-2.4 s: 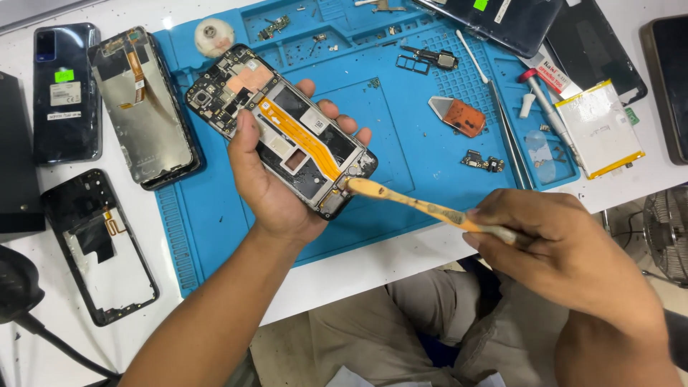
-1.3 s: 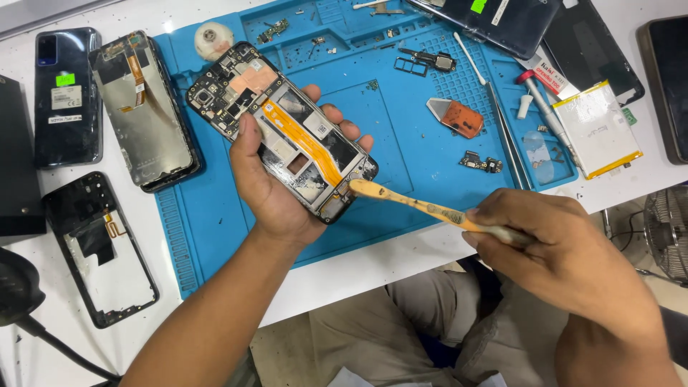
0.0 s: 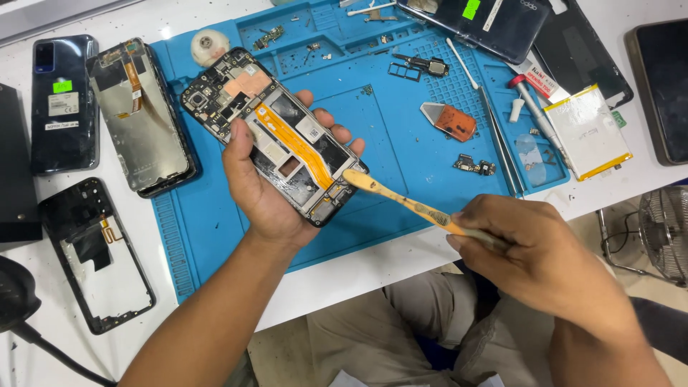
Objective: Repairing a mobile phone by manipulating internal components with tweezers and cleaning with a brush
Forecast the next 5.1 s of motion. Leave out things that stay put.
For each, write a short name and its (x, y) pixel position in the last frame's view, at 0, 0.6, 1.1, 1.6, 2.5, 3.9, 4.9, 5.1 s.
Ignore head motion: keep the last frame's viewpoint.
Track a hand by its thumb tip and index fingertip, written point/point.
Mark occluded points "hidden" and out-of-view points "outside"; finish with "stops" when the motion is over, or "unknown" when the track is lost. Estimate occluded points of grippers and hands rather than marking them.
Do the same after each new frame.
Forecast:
orange and white toothbrush: (433, 215) (471, 210) (455, 207) (453, 208) (453, 220) (470, 208) (451, 231) (440, 224)
right hand: (461, 241)/(468, 234) (505, 245)/(511, 235) (483, 242)/(479, 224) (481, 244)/(482, 231) (486, 243)/(484, 231) (504, 242)/(501, 224) (489, 257)/(484, 242) (474, 253)/(466, 234)

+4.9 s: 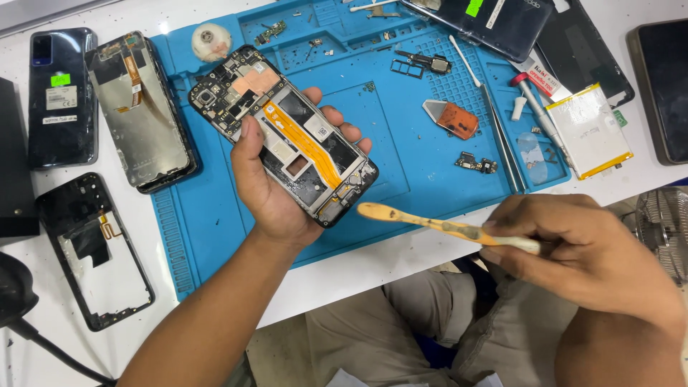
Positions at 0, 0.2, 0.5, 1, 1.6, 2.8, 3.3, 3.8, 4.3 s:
opened phone chassis with orange flex cable: (283, 135) (282, 135) (285, 136) (285, 136) (283, 137) (282, 139) (272, 139) (273, 139) (247, 133)
orange and white toothbrush: (453, 229) (441, 222) (438, 230) (441, 232) (447, 207) (421, 222) (435, 210) (416, 220) (413, 236)
left hand: (247, 125)/(316, 95) (247, 123)/(316, 94) (254, 127)/(322, 96) (253, 128)/(322, 96) (253, 125)/(320, 96) (244, 124)/(311, 96) (216, 115)/(276, 96) (220, 117)/(292, 95) (222, 128)/(271, 90)
right hand: (491, 255)/(486, 240) (476, 251)/(468, 232) (473, 254)/(466, 234) (481, 256)/(475, 237) (479, 239)/(474, 221) (454, 249)/(447, 234) (469, 246)/(473, 227) (450, 253)/(434, 217) (455, 253)/(419, 227)

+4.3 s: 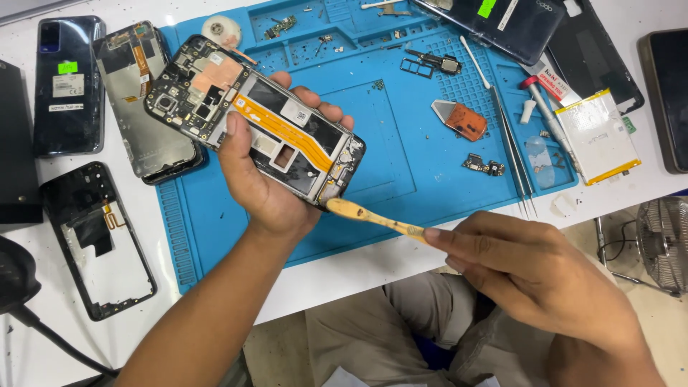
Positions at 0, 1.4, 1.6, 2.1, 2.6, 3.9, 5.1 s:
opened phone chassis with orange flex cable: (259, 125) (267, 130) (266, 129) (256, 123) (263, 124) (277, 129) (283, 128)
orange and white toothbrush: (423, 234) (453, 210) (454, 210) (453, 230) (449, 218) (440, 211) (485, 190)
left hand: (234, 118)/(285, 81) (219, 111)/(286, 86) (220, 112)/(287, 83) (257, 149)/(295, 83) (262, 148)/(303, 85) (237, 111)/(304, 89) (238, 110)/(312, 85)
right hand: (464, 253)/(429, 225) (491, 237)/(464, 209) (490, 238)/(466, 209) (500, 255)/(463, 230) (489, 245)/(454, 218) (474, 237)/(443, 212) (516, 228)/(501, 192)

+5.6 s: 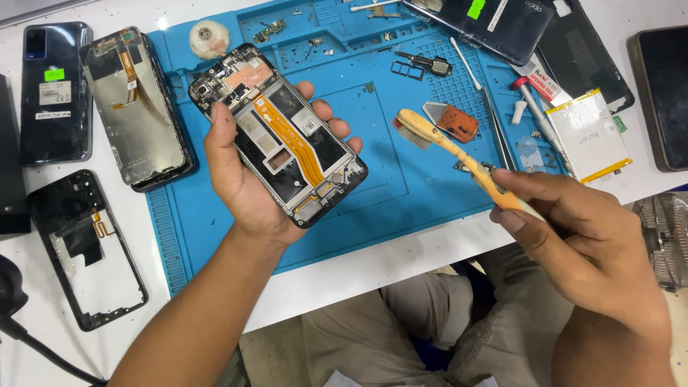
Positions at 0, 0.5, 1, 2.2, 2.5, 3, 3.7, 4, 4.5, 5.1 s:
opened phone chassis with orange flex cable: (278, 134) (290, 137) (299, 140) (307, 146) (305, 144) (320, 145) (317, 132) (320, 133) (328, 136) (330, 142)
orange and white toothbrush: (476, 172) (472, 196) (460, 224) (439, 216) (460, 199) (505, 148) (591, 112) (538, 124) (523, 132) (514, 126)
left hand: (219, 112)/(308, 90) (219, 106)/(325, 94) (233, 104)/(336, 100) (253, 103)/(344, 111) (250, 102)/(342, 110) (276, 119)/(373, 119) (289, 126)/(369, 107) (295, 127)/(373, 110) (308, 132)/(381, 117) (270, 123)/(389, 122)
right hand: (508, 221)/(501, 177) (507, 236)/(494, 195) (495, 236)/(471, 208) (476, 218)/(452, 198) (483, 210)/(464, 184) (521, 176)/(523, 145) (614, 137)/(607, 127) (569, 149)/(560, 134) (535, 159)/(539, 141) (532, 160)/(542, 143)

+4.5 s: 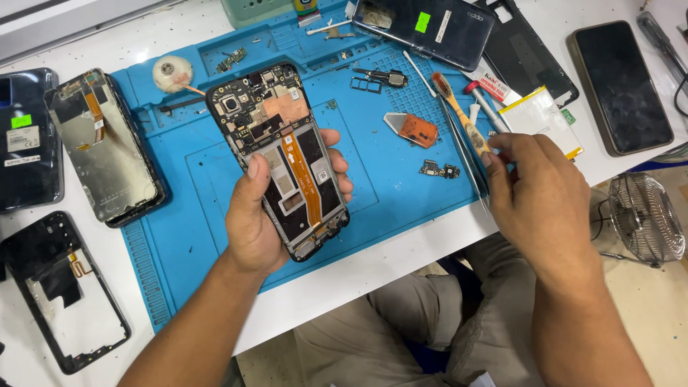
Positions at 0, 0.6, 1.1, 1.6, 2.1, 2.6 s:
opened phone chassis with orange flex cable: (281, 162) (285, 167) (294, 169) (321, 182) (344, 152) (314, 172)
left hand: (257, 162)/(333, 137) (223, 156)/(341, 142) (240, 154)/(347, 143) (302, 178)/(342, 165) (305, 164)/(309, 193) (247, 172)/(325, 126)
right hand: (492, 160)/(494, 143) (490, 161)/(497, 144) (387, 232)/(392, 216) (348, 263)/(362, 232) (401, 221)/(395, 202) (381, 236)/(370, 217)

